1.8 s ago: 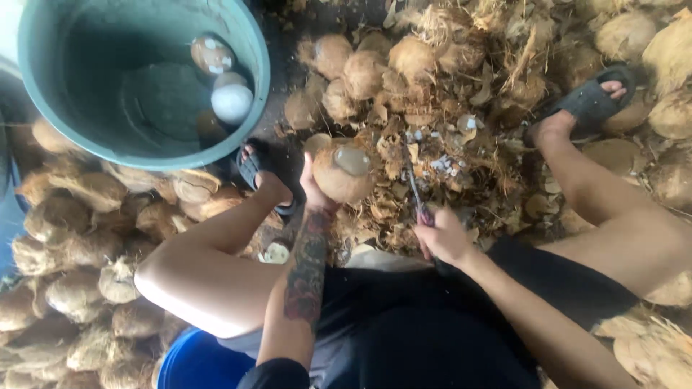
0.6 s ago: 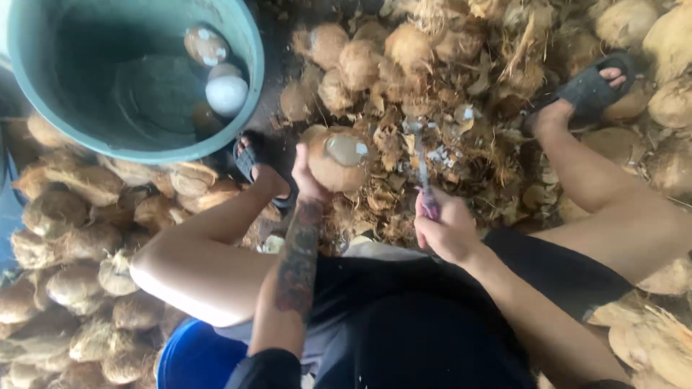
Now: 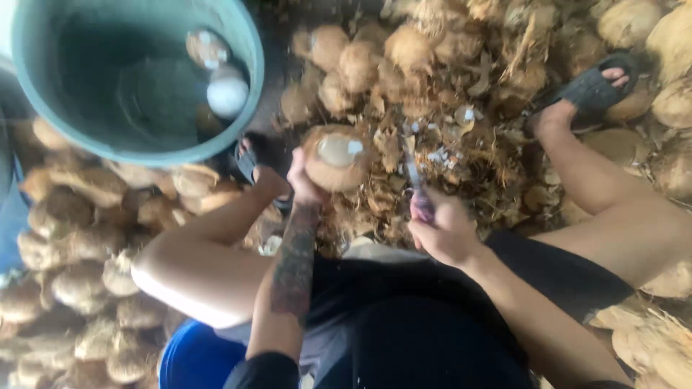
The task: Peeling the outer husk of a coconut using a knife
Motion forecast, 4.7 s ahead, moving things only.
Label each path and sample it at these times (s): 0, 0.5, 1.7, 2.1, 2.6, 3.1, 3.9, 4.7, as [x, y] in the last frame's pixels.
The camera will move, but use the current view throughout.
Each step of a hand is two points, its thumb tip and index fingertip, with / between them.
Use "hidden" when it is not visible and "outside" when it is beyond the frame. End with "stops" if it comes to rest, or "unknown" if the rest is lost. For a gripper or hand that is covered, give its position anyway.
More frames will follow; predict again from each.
partly peeled brown coconut: [335, 158] [332, 166] [353, 163] [350, 169] [348, 159] [340, 168] stops
large knife with purple handle: [414, 176] [403, 194] [396, 195] [544, 151] [437, 160] [422, 194] [404, 191] [513, 207]
left hand: [298, 144]/[328, 141] [298, 153]/[323, 141] [328, 154]/[341, 147] [331, 154]/[345, 148] [319, 154]/[341, 142] [306, 151]/[335, 141] [295, 148]/[323, 137] [306, 151]/[334, 149]
right hand: [402, 227]/[414, 237] [401, 238]/[410, 250] [409, 249]/[415, 250] [415, 243]/[421, 244] [421, 228]/[426, 235] [416, 236]/[423, 253] [407, 239]/[415, 247] [415, 233]/[424, 244]

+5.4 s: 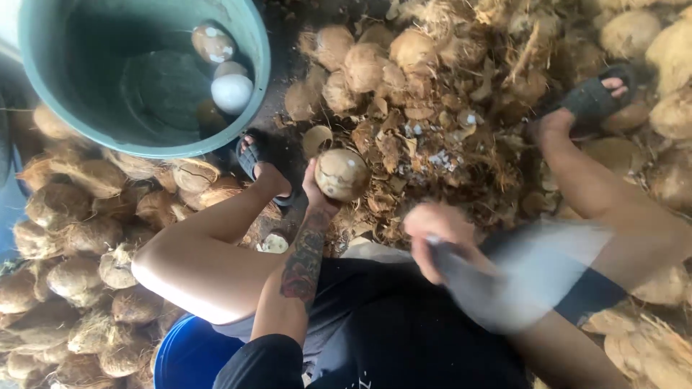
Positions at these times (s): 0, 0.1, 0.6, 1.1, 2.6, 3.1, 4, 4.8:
partly peeled brown coconut: [341, 174] [338, 173] [340, 165] [349, 161] [342, 161] [341, 164] [331, 149] [340, 164]
large knife with purple handle: [519, 281] [378, 206] [444, 238] [491, 148] [412, 207] [386, 204] [479, 145] [421, 206]
left hand: [310, 158]/[334, 153] [311, 158]/[334, 151] [307, 152]/[331, 142] [320, 147]/[340, 145] [309, 149]/[330, 138] [316, 150]/[334, 144] [310, 138]/[322, 129] [311, 150]/[331, 147]
right hand: [403, 233]/[416, 241] [392, 233]/[413, 250] [413, 249]/[420, 253] [413, 224]/[417, 229] [400, 234]/[407, 240] [390, 229]/[398, 239] [418, 225]/[426, 235] [405, 240]/[416, 249]

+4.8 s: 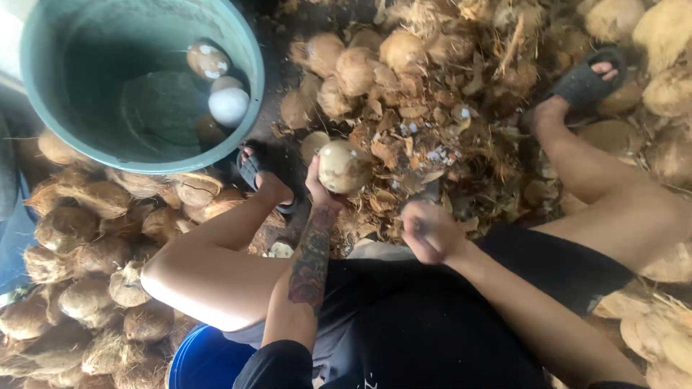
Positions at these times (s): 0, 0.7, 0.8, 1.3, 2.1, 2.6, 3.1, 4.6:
partly peeled brown coconut: [344, 166] [358, 168] [355, 163] [359, 169] [341, 170] [346, 175] [352, 171] [356, 164]
large knife with purple handle: [428, 203] [411, 213] [420, 192] [416, 208] [420, 198] [405, 216] [414, 219] [420, 182]
left hand: [315, 155]/[334, 151] [342, 151]/[354, 148] [330, 151]/[349, 144] [338, 153]/[352, 151] [307, 153]/[333, 144] [314, 154]/[339, 147] [323, 152]/[343, 146] [328, 149]/[346, 144]
right hand: [415, 238]/[426, 247] [414, 237]/[416, 240] [424, 230]/[425, 236] [415, 230]/[422, 233] [420, 240]/[425, 249] [409, 244]/[417, 252] [400, 260]/[404, 257] [418, 229]/[426, 238]

